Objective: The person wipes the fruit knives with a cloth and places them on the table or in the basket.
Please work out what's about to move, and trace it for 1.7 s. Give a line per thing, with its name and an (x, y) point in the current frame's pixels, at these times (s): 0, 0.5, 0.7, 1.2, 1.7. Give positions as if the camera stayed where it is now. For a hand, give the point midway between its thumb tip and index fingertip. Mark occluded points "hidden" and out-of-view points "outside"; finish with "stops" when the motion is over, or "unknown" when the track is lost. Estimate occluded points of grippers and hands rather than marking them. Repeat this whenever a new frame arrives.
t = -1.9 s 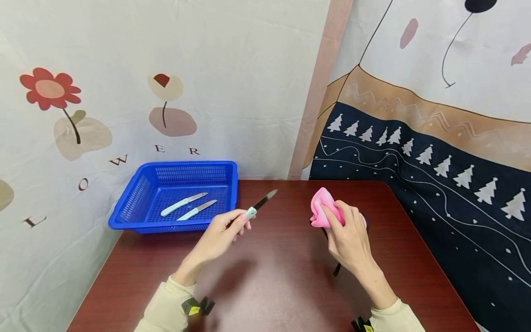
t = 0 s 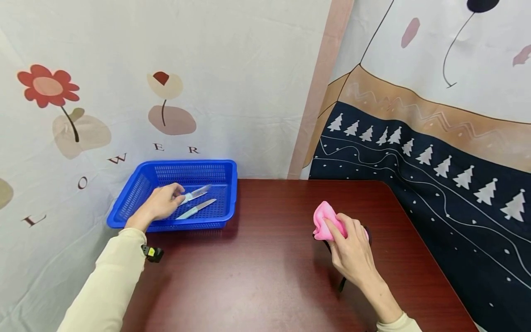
pink cloth: (326, 221) (324, 222) (317, 225) (282, 250) (267, 267)
left hand: (176, 194) (180, 184) (183, 181) (198, 187) (211, 205)
right hand: (320, 229) (318, 229) (311, 234) (277, 259) (260, 275)

